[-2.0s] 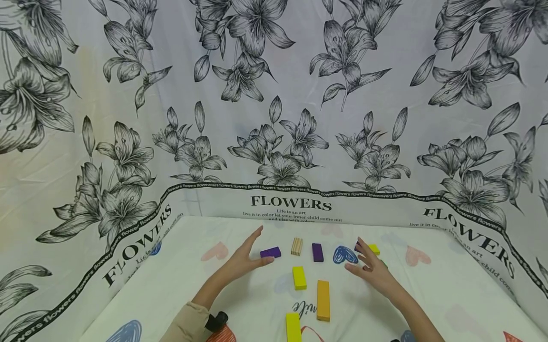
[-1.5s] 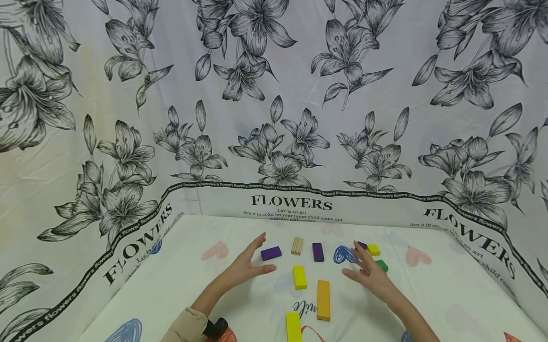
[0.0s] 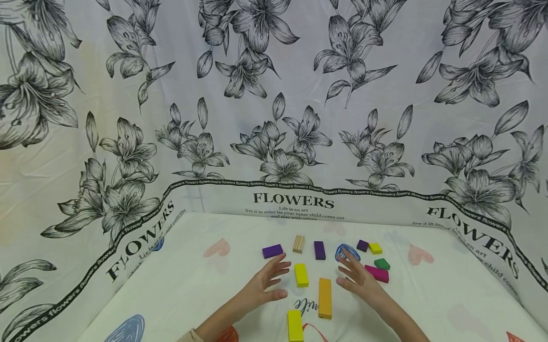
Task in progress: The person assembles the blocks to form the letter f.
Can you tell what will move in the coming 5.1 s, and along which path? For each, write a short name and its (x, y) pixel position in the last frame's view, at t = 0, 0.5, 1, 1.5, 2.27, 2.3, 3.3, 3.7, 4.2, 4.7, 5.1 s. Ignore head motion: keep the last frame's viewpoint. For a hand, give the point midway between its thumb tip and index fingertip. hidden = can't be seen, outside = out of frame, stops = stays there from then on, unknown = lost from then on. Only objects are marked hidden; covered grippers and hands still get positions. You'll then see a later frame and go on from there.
left hand: (283, 270) (288, 282) (290, 292) (288, 297) (293, 298) (293, 299) (294, 313) stops
right hand: (334, 264) (328, 268) (325, 272) (323, 278) (320, 284) (319, 284) (317, 295) (320, 298) (319, 296) (319, 292) (320, 287)

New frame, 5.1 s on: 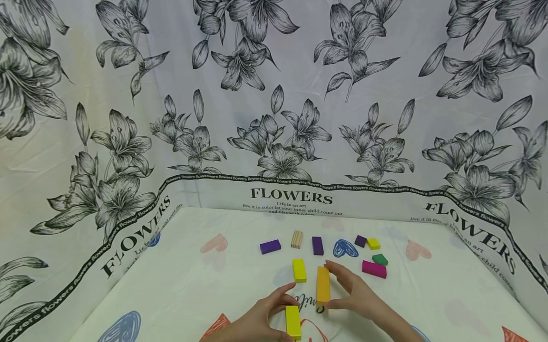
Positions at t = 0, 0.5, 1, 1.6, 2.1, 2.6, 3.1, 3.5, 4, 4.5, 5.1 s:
yellow rectangular block: (293, 322) (294, 322) (293, 322) (295, 320) (299, 316) (311, 315) (321, 318) (325, 321) (327, 324) stops
left hand: (291, 311) (291, 310) (291, 310) (291, 307) (294, 303) (306, 301) (316, 304) (322, 308) (324, 311) stops
right hand: (318, 284) (316, 287) (316, 292) (316, 294) (319, 288) (331, 274) (346, 261) (355, 260) (363, 259) (370, 260) (371, 261)

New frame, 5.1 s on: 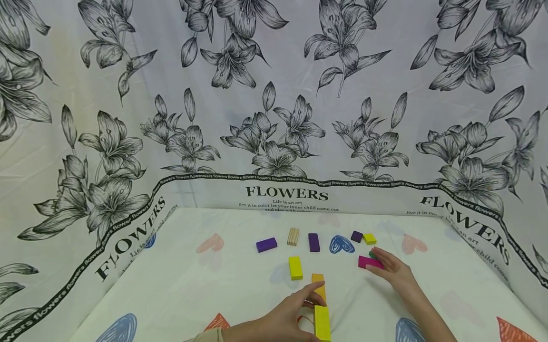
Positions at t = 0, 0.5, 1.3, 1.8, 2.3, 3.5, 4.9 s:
left hand: (320, 312) (320, 314) (319, 317) (320, 317) (320, 318) (319, 294) (318, 301)
right hand: (366, 257) (367, 257) (367, 260) (367, 261) (366, 261) (366, 262) (338, 249)

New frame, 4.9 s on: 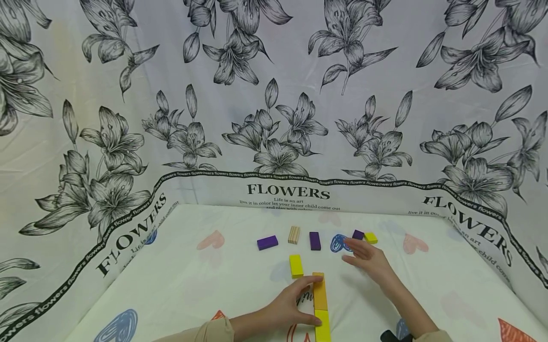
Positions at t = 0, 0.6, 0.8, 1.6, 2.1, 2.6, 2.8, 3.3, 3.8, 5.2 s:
shorter yellow rectangular block: (296, 266) (296, 266) (296, 266) (296, 266) (296, 266) (296, 266) (299, 264) (308, 255) (313, 255) (316, 261)
right hand: (340, 248) (306, 252) (300, 256) (291, 262) (291, 265) (291, 265) (293, 263) (303, 253) (310, 253) (312, 261)

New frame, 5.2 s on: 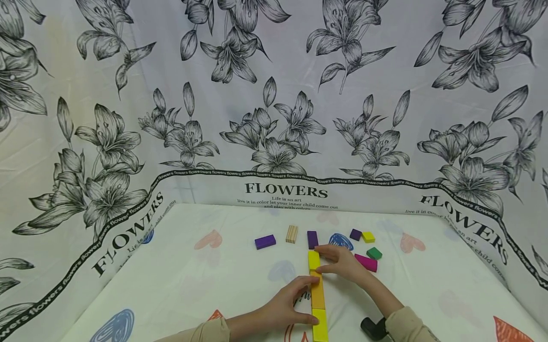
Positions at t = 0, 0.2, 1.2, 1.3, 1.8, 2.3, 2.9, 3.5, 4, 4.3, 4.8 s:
right hand: (310, 260) (310, 261) (312, 260) (312, 260) (320, 252) (342, 251) (361, 256) (365, 258) (366, 260) stops

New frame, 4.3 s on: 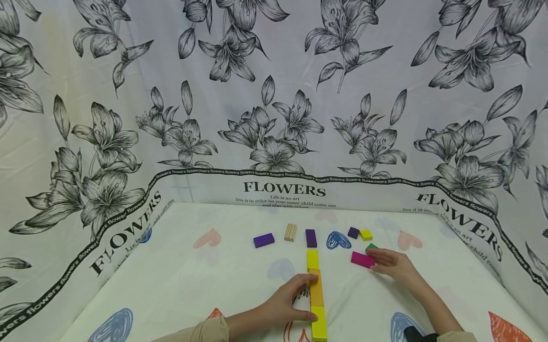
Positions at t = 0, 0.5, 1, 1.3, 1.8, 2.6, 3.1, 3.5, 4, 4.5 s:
magenta block: (363, 259) (363, 259) (358, 256) (350, 252) (339, 250) (330, 253) stops
right hand: (364, 259) (365, 260) (361, 256) (352, 252) (340, 251) (331, 251) stops

